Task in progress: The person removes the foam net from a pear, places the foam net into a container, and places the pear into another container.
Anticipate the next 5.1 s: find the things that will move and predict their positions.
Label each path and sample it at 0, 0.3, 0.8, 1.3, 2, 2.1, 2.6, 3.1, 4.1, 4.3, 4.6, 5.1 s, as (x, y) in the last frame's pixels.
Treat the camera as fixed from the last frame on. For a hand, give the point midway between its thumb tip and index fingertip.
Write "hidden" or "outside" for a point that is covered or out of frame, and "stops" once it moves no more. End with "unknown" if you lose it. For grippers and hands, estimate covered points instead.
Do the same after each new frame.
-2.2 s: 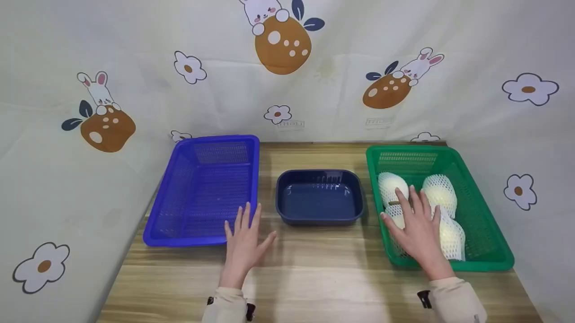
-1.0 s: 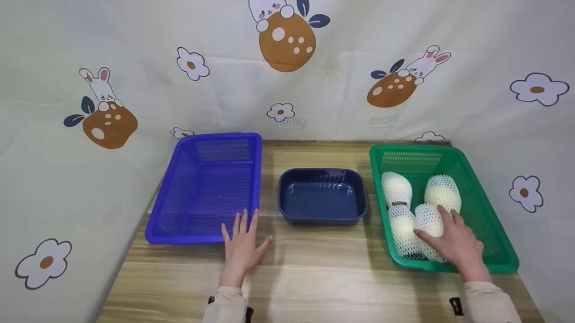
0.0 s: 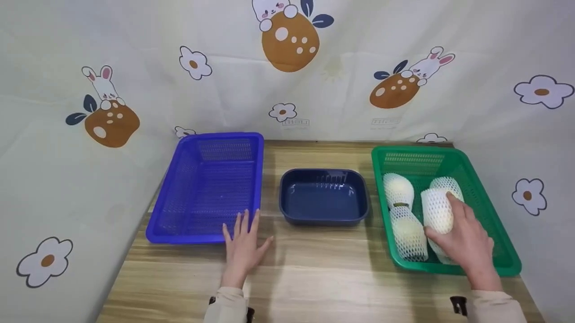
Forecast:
yellow pear: (439, 215) (399, 209) (328, 241) (325, 251) (324, 252) (324, 251) (330, 253) (329, 252) stops
white foam net: (438, 214) (397, 208) (325, 239) (322, 251) (322, 252) (321, 251) (328, 252) (329, 252) stops
right hand: (431, 213) (391, 208) (323, 244) (318, 257) (318, 257) (319, 257) (328, 257) (328, 257) (336, 253) (333, 255) (332, 253) (328, 256)

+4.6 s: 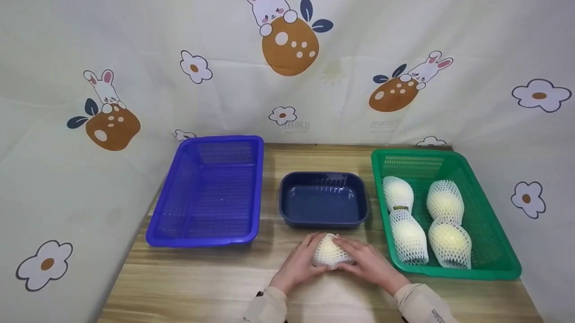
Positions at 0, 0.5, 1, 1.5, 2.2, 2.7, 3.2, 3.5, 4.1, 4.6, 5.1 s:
yellow pear: (331, 251) (331, 251) (328, 250) (327, 252) (322, 246) (298, 231) (247, 201) (237, 205) (237, 209) (237, 214) (237, 218)
white foam net: (332, 252) (332, 252) (330, 251) (329, 254) (332, 250) (336, 220) (331, 187) (321, 185) (328, 194) (328, 197) (330, 199)
left hand: (323, 252) (326, 252) (311, 245) (317, 253) (317, 248) (295, 232) (245, 203) (235, 206) (234, 210) (233, 215) (233, 219)
right hand: (332, 256) (328, 259) (331, 260) (329, 259) (339, 251) (348, 225) (335, 200) (321, 203) (318, 209) (319, 211) (319, 216)

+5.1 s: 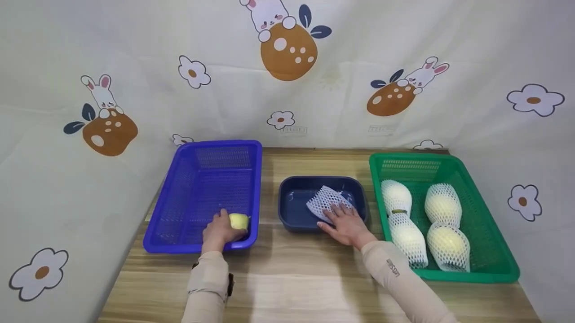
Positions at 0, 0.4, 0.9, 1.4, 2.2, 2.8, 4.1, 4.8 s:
yellow pear: (408, 241) (408, 241) (408, 241) (408, 241) (406, 239) (405, 235) (405, 216) (334, 229)
white foam net: (408, 242) (408, 242) (408, 242) (408, 242) (406, 241) (404, 235) (403, 216) (331, 227)
left hand: (232, 224) (232, 223) (233, 227) (233, 210) (264, 223) stops
right hand: (318, 220) (319, 219) (322, 209) (357, 195) (401, 232) (397, 236) (402, 215) (331, 233)

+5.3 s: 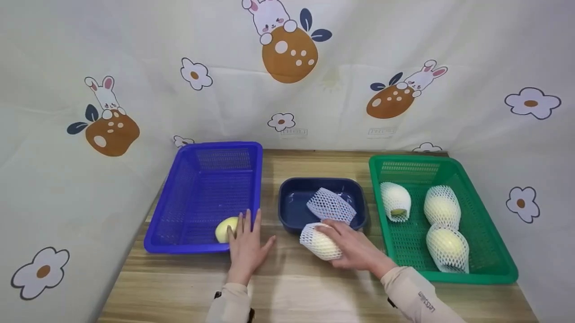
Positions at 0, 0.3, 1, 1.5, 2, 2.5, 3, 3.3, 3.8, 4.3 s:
yellow pear: (324, 243) (325, 243) (323, 254) stops
white foam net: (322, 241) (322, 241) (320, 252) (321, 255) (325, 256) stops
right hand: (320, 247) (321, 249) (319, 259) (319, 261) (325, 259) (325, 261) stops

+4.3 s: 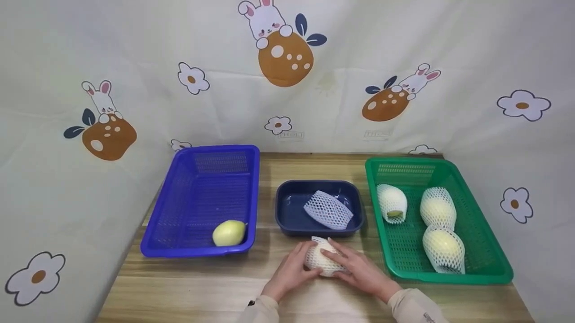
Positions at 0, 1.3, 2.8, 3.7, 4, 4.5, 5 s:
yellow pear: (323, 257) (321, 258) (303, 251) (241, 222) (221, 223) (210, 225) (204, 224)
white foam net: (324, 257) (324, 258) (328, 247) (331, 204) (332, 197) (324, 182) (319, 187)
left hand: (316, 258) (311, 260) (301, 252) (237, 223) (216, 225) (206, 227) (199, 227)
right hand: (324, 266) (326, 265) (335, 247) (341, 210) (342, 201) (333, 188) (325, 191)

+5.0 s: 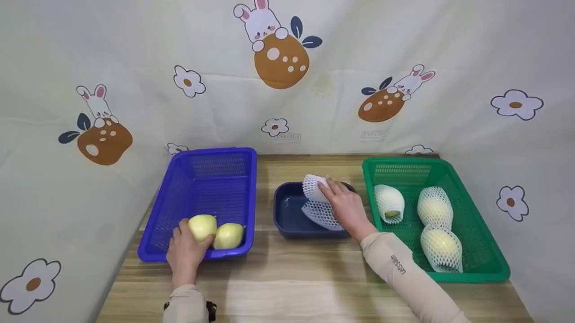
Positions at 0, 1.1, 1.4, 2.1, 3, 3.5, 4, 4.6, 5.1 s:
yellow pear: (202, 228) (201, 235) (202, 237) (202, 237) (191, 239) (185, 240) stops
white foam net: (317, 188) (316, 201) (320, 206) (325, 209) stops
left hand: (197, 230) (196, 236) (198, 237) (197, 237) (197, 216) (239, 223) (247, 230) unknown
right hand: (323, 193) (319, 208) (314, 215) (313, 224) (332, 190) (384, 195) (422, 217) (431, 242) (430, 239)

